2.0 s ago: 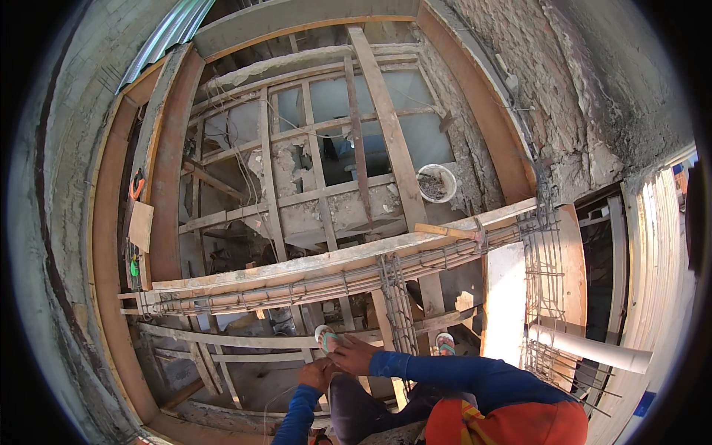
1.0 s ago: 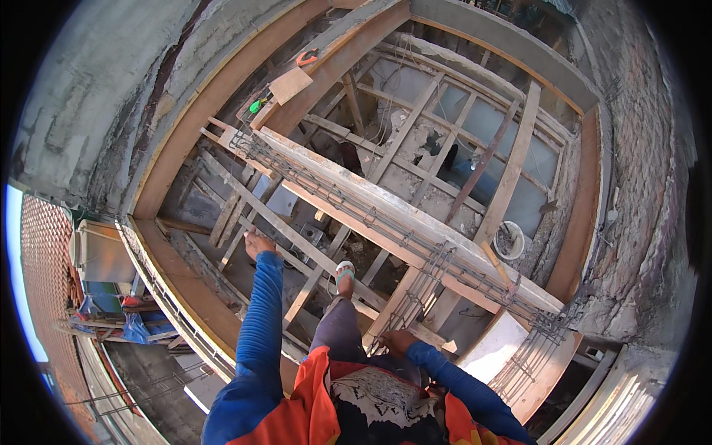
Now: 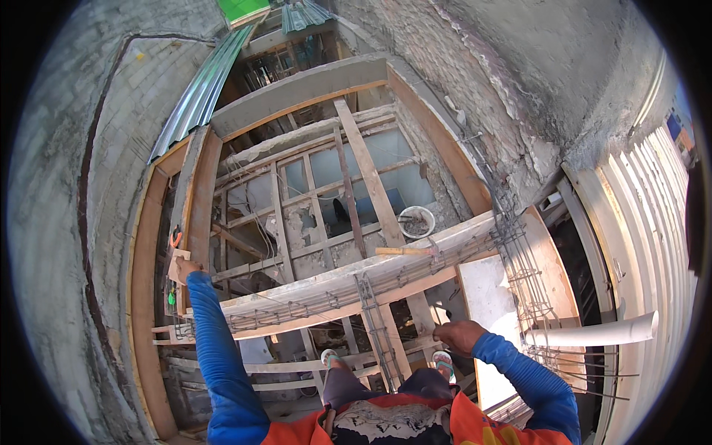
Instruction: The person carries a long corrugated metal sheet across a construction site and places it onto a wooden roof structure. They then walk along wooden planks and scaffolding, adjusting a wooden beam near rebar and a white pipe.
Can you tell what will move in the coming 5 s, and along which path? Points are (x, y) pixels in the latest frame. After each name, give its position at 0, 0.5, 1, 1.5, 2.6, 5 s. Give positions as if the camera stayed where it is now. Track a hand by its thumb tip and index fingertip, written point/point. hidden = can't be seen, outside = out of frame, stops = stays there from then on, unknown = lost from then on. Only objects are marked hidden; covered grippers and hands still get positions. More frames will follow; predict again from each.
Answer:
thin metal tie wire: (323, 309) (336, 316) (428, 322) (600, 329) (584, 342) (601, 334)
left hand: (175, 259)/(180, 257) (165, 226)/(167, 216) (243, 178)/(253, 172) (463, 176)/(469, 180) (485, 229)/(484, 231) (571, 328)/(568, 329)
right hand: (439, 340)/(437, 337) (456, 350)/(462, 350) (519, 350)/(520, 348) (655, 323)/(655, 321) (650, 312)/(652, 309) (619, 358)/(625, 353)

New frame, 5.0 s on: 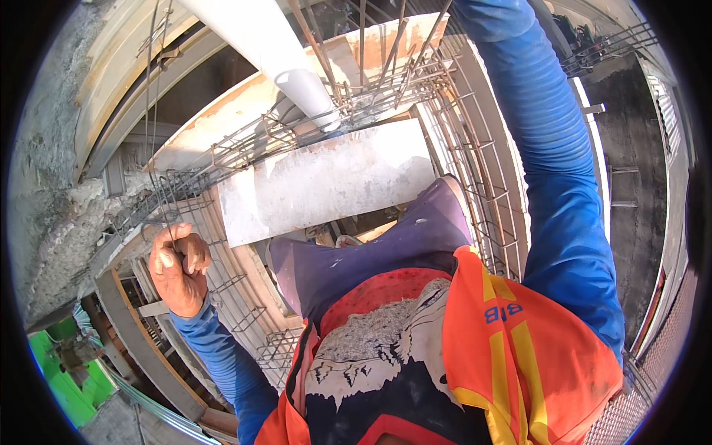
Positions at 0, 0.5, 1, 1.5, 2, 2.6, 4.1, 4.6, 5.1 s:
thin metal tie wire: (152, 117) (364, 170) (367, 160) (361, 152) (373, 147) (371, 128) (373, 119) (381, 150) (380, 104)
left hand: (171, 240)/(192, 215) (329, 220)/(336, 208) (354, 201)/(356, 188) (349, 190)/(349, 178) (369, 169)/(369, 164) (360, 150)/(363, 142) (356, 136)/(358, 127) (386, 112)/(387, 107) (384, 114)/(382, 111)
right hand: outside (401, 127)/(395, 121) (387, 116)/(383, 104) (381, 106)/(378, 95) (382, 106)/(381, 92) (386, 104)/(383, 88) (411, 86)/(407, 78) (429, 93)/(428, 87) (419, 120)/(422, 120)

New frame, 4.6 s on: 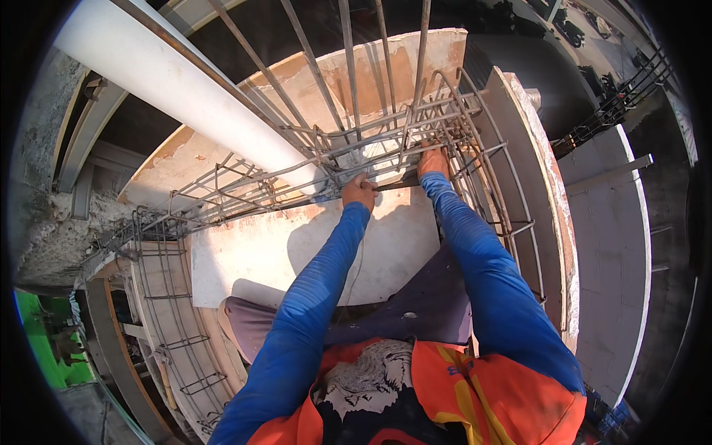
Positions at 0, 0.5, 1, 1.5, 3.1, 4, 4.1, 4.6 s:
thin metal tie wire: (366, 228) (366, 168) (371, 193) (377, 191) (370, 188) (385, 223) (378, 231) (353, 190)
left hand: (370, 179)/(373, 172) (366, 181)/(366, 177) (369, 210)/(372, 207) (381, 206)/(385, 208) (369, 204)/(371, 200) (377, 176)/(378, 168) (372, 172)/(375, 166) (329, 227)/(335, 224)
right hand: (431, 153)/(430, 145) (417, 189)/(421, 189) (408, 197)/(407, 191) (399, 186)/(399, 186) (403, 181)/(410, 181) (375, 242)/(372, 251) (377, 256)/(380, 264) (386, 168)/(385, 165)

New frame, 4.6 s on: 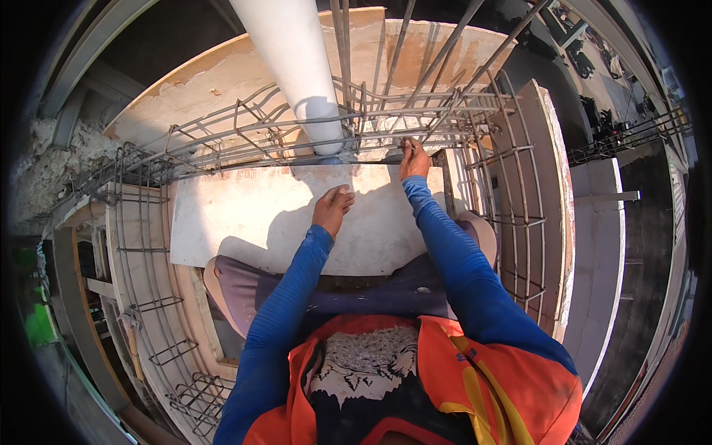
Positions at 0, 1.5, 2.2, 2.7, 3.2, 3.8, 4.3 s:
thin metal tie wire: (373, 156) (394, 149) (386, 150) (389, 182) (392, 203) hidden hidden
left hand: (346, 189)/(349, 187) (399, 162)/(395, 152) (383, 160)/(385, 162) (390, 202)/(386, 209) (372, 214)/(375, 221) (304, 252)/(313, 261) (305, 247)/(315, 259)
right hand: (408, 142)/(406, 139) (397, 142)/(402, 142) (390, 130)/(402, 116) (395, 141)/(396, 131) (399, 158)/(399, 142) (391, 169)/(389, 170) (404, 165)/(413, 161)

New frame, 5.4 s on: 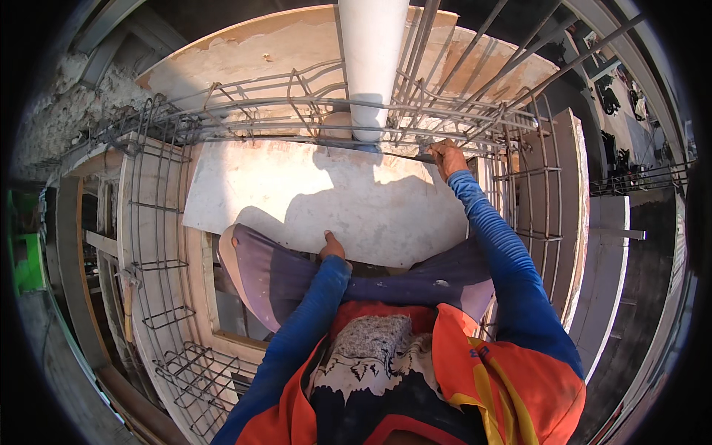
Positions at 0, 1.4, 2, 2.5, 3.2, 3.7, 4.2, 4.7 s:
white plywood formwork panel: (328, 200) (298, 199) (298, 202) (300, 200) (311, 186) (343, 147) (343, 153) (353, 182)
left hand: (325, 229)/(333, 249) (210, 212)/(215, 206) (294, 230)/(316, 236) (291, 226)/(315, 232) (293, 182)/(309, 180) (300, 121)/(309, 126) (290, 125)/(304, 126) (297, 161)/(314, 155)
right hand: (433, 152)/(431, 148) (415, 158)/(423, 157) (390, 203)/(407, 167) (383, 262)/(360, 229) (406, 218)/(401, 186) (459, 181)/(460, 179) (444, 167)/(450, 163) (458, 179)/(464, 176)

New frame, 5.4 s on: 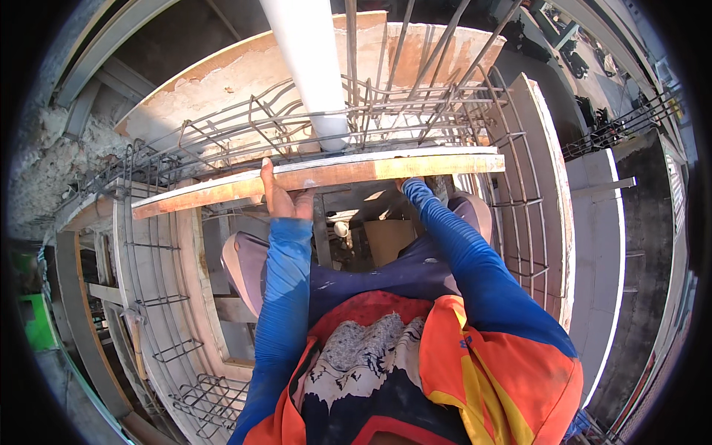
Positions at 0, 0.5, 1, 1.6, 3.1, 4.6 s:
white plywood formwork panel: (323, 172) (325, 165) (326, 177) (328, 178) (321, 147) (335, 137)
left hand: (266, 162)/(283, 158) (265, 155)/(281, 155) (267, 185)/(278, 178) (266, 179)/(279, 172) (259, 139)/(274, 150) (267, 129)/(278, 144)

